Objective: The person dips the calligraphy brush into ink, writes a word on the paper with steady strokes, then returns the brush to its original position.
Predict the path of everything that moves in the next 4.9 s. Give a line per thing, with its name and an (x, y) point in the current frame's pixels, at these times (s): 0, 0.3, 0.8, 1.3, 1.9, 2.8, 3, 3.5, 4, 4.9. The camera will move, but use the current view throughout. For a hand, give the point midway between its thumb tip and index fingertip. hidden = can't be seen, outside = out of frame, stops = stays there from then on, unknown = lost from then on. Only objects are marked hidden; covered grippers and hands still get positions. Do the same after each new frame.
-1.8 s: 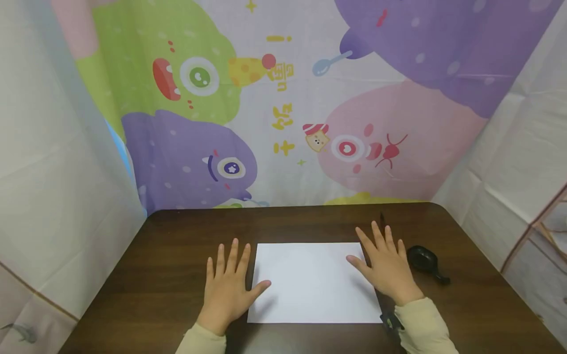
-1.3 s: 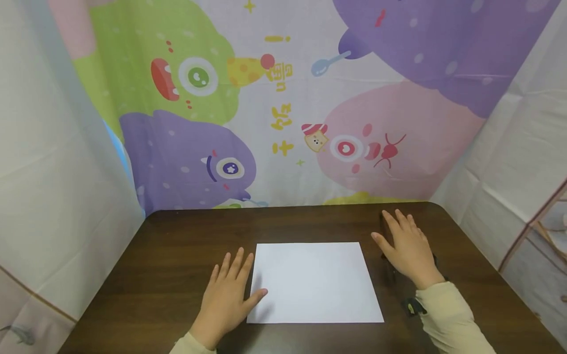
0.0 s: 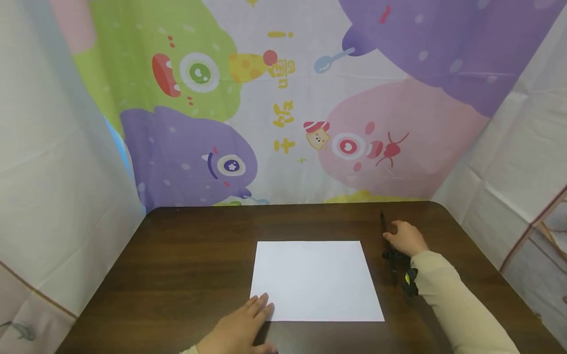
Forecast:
dark calligraphy brush: (387, 239) (387, 238) (386, 238) (385, 237) (389, 231) (405, 212) (410, 206) (425, 198) (447, 203) (454, 221)
right hand: (380, 226) (380, 230) (378, 233) (378, 234) (382, 226) (393, 205) (396, 201) (410, 193) (432, 201) (436, 218)

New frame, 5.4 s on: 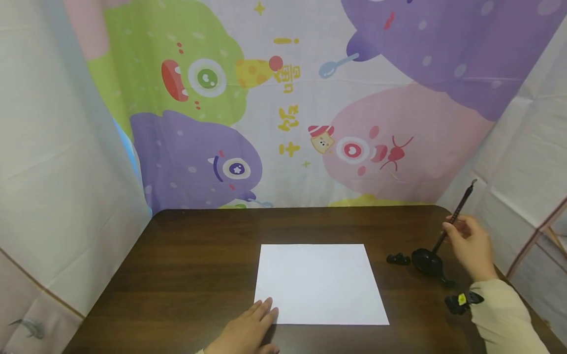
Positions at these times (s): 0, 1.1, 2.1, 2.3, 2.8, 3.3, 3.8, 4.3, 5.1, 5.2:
dark calligraphy brush: (452, 221) (455, 207) (398, 186) (383, 187) (343, 191) (314, 206) (301, 212) (295, 214) (282, 224) (281, 225)
right hand: (435, 219) (437, 204) (383, 190) (368, 189) (332, 195) (305, 205) (294, 211) (288, 213) (276, 222) (275, 222)

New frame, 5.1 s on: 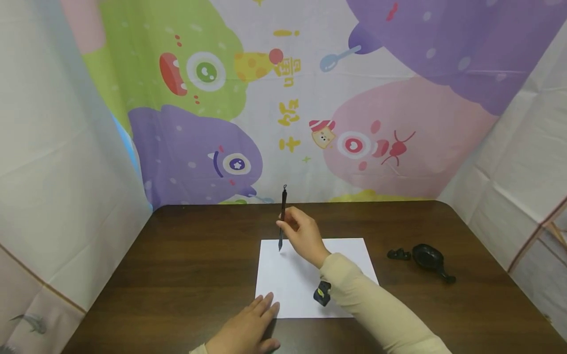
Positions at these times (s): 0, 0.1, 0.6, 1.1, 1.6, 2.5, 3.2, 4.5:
dark calligraphy brush: (283, 220) (281, 221) (277, 225) (277, 227) (275, 229) (274, 233) (272, 238) (282, 219)
right hand: (276, 218) (275, 218) (272, 222) (271, 224) (270, 227) (268, 230) (266, 235) (276, 217)

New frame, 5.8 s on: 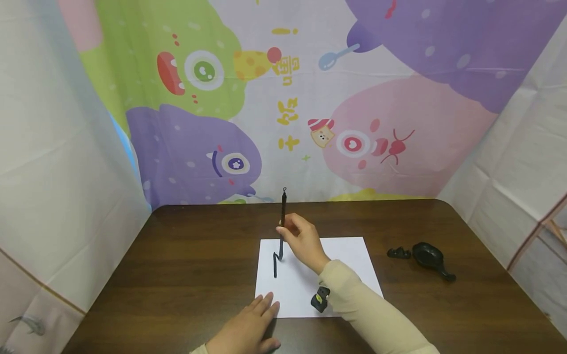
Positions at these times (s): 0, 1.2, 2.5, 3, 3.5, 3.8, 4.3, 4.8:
dark calligraphy brush: (283, 226) (287, 231) (290, 226) (290, 223) (290, 220) (293, 219) (294, 225) (294, 228)
right hand: (276, 224) (279, 229) (282, 222) (282, 219) (284, 218) (286, 217) (287, 223) (287, 227)

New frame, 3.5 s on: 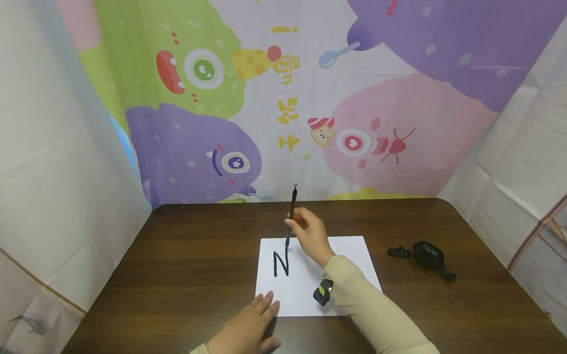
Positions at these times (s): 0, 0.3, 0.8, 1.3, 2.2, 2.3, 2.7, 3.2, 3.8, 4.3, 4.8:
dark calligraphy brush: (291, 219) (293, 218) (294, 224) (294, 227) (298, 230) (298, 231) (301, 233) (304, 232) (306, 229) (307, 226) (308, 223)
right hand: (284, 217) (286, 216) (287, 222) (287, 226) (290, 228) (290, 229) (293, 231) (296, 230) (297, 227) (298, 223) (300, 219)

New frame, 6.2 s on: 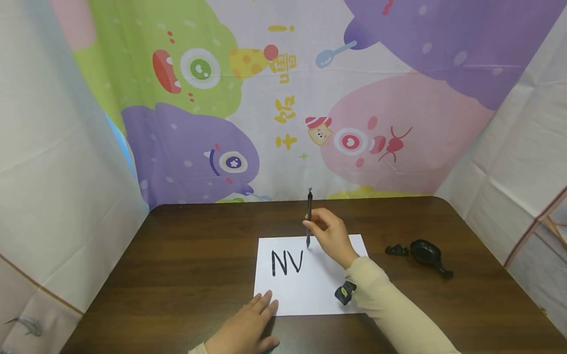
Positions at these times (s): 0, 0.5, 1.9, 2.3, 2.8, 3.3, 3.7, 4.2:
dark calligraphy brush: (309, 220) (308, 223) (312, 231) (313, 234) (315, 236) (324, 225) (325, 219) (323, 218)
right hand: (300, 219) (301, 221) (303, 229) (304, 232) (306, 234) (314, 224) (316, 218) (313, 217)

